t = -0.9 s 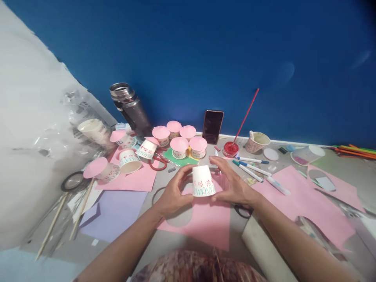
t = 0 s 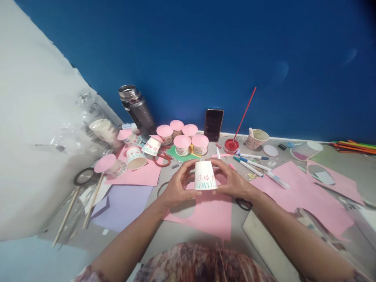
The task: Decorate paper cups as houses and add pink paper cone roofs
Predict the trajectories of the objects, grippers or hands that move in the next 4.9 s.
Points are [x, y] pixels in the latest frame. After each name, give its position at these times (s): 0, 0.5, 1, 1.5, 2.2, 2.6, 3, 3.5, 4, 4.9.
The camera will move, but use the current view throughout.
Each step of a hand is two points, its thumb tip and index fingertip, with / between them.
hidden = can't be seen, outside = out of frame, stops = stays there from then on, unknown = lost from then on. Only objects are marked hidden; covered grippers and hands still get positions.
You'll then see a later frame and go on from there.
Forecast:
decorated white paper cup: [205, 175] [204, 173] [184, 155] [193, 161] [164, 170] [183, 180] [162, 183] [155, 171] [162, 172] [162, 172]
pink paper sheet with round cutouts: [209, 211] [209, 211] [209, 211] [209, 211] [209, 211] [209, 211] [209, 211] [209, 211] [215, 200] [204, 205]
black-handled scissors: [240, 202] [240, 202] [240, 202] [240, 202] [237, 194] [236, 195] [235, 196] [237, 193] [246, 180] [240, 179]
left hand: [203, 195]/[198, 161] [201, 188]/[197, 159] [185, 168]/[178, 150] [193, 171]/[194, 155] [163, 179]/[159, 166] [182, 193]/[171, 174] [163, 196]/[149, 182] [151, 180]/[146, 167] [201, 205]/[202, 185] [201, 230]/[196, 198]
right hand: [209, 192]/[205, 161] [210, 179]/[207, 161] [222, 165]/[218, 153] [231, 164]/[230, 167] [247, 199]/[248, 199] [245, 198]/[245, 198] [248, 200]/[247, 200] [246, 198]/[246, 199] [248, 187]/[248, 188] [247, 183]/[246, 183]

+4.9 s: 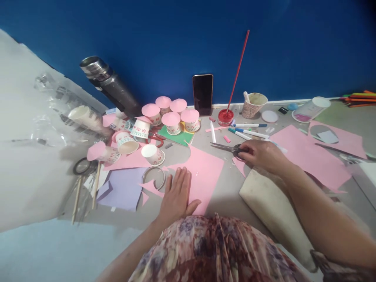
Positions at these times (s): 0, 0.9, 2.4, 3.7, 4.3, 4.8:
pink paper sheet with round cutouts: [197, 179] [204, 180] [245, 162] [266, 195] [265, 194] [271, 196]
left hand: [198, 201]/[190, 174] [197, 196]/[189, 171] [215, 176]/[220, 182] [264, 230]/[277, 199] [265, 228]/[279, 197] [250, 202]/[271, 193]
right hand: [241, 154]/[241, 154] [244, 153]/[244, 152] [309, 182]/[304, 184] [319, 197]/[310, 197] [316, 196]/[308, 197] [321, 205]/[315, 181]

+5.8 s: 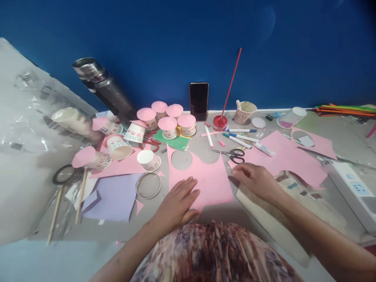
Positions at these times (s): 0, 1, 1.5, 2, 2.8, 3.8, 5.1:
white marker with pink end: [209, 136] [208, 134] [221, 137] [239, 144] [243, 141] [227, 163] [249, 149]
thin metal ring: [149, 186] [149, 186] [149, 186] [150, 185] [175, 186] [205, 172] [206, 167]
left hand: [199, 211]/[200, 193] [198, 187]/[204, 187] [196, 185]/[202, 182] [154, 194]/[141, 174] [179, 194]/[170, 170] [198, 182]/[198, 174] [203, 198]/[210, 193]
right hand: [232, 172]/[235, 177] [211, 141]/[215, 140] [226, 140]/[217, 137] [234, 152]/[229, 151] [236, 150]/[230, 150] [227, 170]/[225, 173] [244, 148]/[237, 141]

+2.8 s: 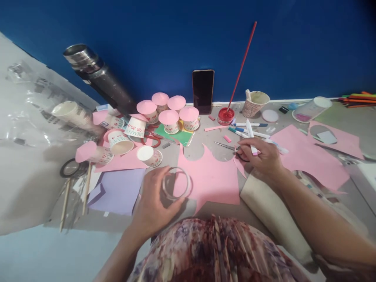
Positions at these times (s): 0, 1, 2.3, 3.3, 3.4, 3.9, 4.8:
white marker with pink end: [251, 137] [232, 161] [257, 147] [247, 148] [248, 147] [231, 138] [225, 145]
thin metal ring: [176, 184] [208, 169] stops
left hand: [180, 192]/[171, 168] [200, 180]/[200, 172] [205, 197]/[212, 193] [208, 180]/[212, 183] stops
right hand: [242, 147]/[236, 147] [232, 169]/[230, 171] [252, 146]/[244, 138] [243, 148]/[237, 146] [243, 148]/[237, 145] [226, 134]/[226, 140] [220, 141]/[223, 150]

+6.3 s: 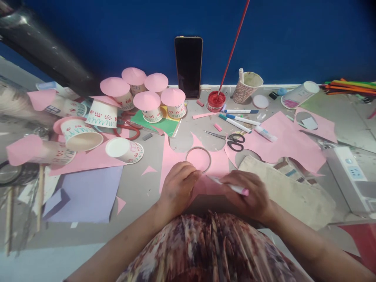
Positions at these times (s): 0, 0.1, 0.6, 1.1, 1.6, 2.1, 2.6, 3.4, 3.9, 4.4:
white marker with pink end: [229, 186] [246, 177] [225, 150] [163, 174] [166, 173] [178, 146] [214, 130] [250, 125] [236, 119] [238, 126]
thin metal ring: [198, 160] [198, 160] [198, 160] [199, 160] [199, 160] [200, 160] [200, 160] [151, 185] hidden hidden
left hand: [194, 173]/[204, 175] [194, 173]/[203, 177] [187, 195]/[199, 174] [194, 200]/[200, 177] [199, 198]/[200, 175] [202, 200]/[200, 172] [202, 201]/[199, 173] [153, 201]/[157, 202] [166, 161]/[158, 160] [170, 153]/[163, 150]
right hand: [223, 184]/[219, 187] [237, 172]/[231, 177] [220, 145]/[218, 152] [164, 182]/[178, 175] [166, 179]/[176, 173] [172, 144]/[186, 147] [209, 125]/[216, 135] [244, 126]/[238, 126] [234, 137]/[229, 129] [236, 134]/[231, 132]

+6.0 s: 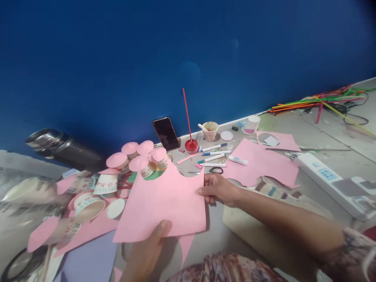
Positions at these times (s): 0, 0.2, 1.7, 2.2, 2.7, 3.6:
pink paper sheet with round cutouts: [164, 205] hidden [169, 203] [172, 203] [173, 202] [171, 205]
black-handled scissors: [210, 171] [210, 171] [199, 188] [199, 190] [199, 190] [201, 193]
right hand: [195, 193]/[200, 192] [210, 188]/[210, 189] [206, 190]/[209, 207] [201, 198]/[210, 210] [201, 198]/[211, 210] [201, 203]/[212, 214]

